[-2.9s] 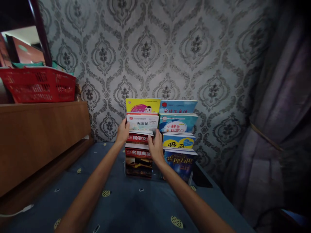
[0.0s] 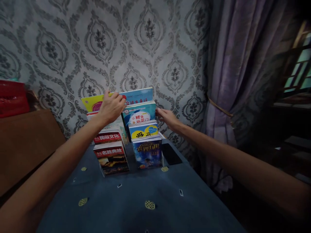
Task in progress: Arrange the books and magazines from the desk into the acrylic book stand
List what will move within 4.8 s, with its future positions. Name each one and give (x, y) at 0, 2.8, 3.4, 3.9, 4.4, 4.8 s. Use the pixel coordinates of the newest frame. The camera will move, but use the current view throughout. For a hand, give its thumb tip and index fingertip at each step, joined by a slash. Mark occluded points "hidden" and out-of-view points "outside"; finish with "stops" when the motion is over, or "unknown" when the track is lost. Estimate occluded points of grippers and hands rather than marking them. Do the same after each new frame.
left hand: (127, 106)/(126, 106) (140, 149)/(134, 140) (140, 160)/(131, 148) (140, 164)/(133, 153) (141, 165)/(135, 154) (132, 172)/(129, 159)
right hand: (155, 108)/(153, 113) (167, 143)/(157, 136) (184, 139)/(169, 135) (182, 151)/(169, 148) (176, 157)/(166, 154) (174, 161)/(168, 158)

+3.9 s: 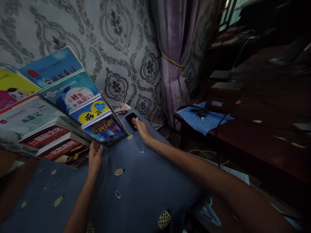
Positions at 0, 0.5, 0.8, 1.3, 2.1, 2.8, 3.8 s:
dark blue book with gold title: (106, 130) (106, 130) (106, 130) (108, 131) (110, 130) (111, 130) (114, 129)
left hand: (102, 144)/(96, 137) (104, 145)/(98, 137) (95, 156)/(91, 145) (99, 138)/(88, 129) (101, 139)/(88, 128) (96, 133)/(86, 126) (98, 135)/(87, 126)
right hand: (136, 116)/(130, 118) (132, 124)/(127, 125) (132, 128)/(129, 127) (111, 118)/(110, 114) (109, 120)/(111, 119) (101, 109)/(104, 109) (105, 112)/(107, 111)

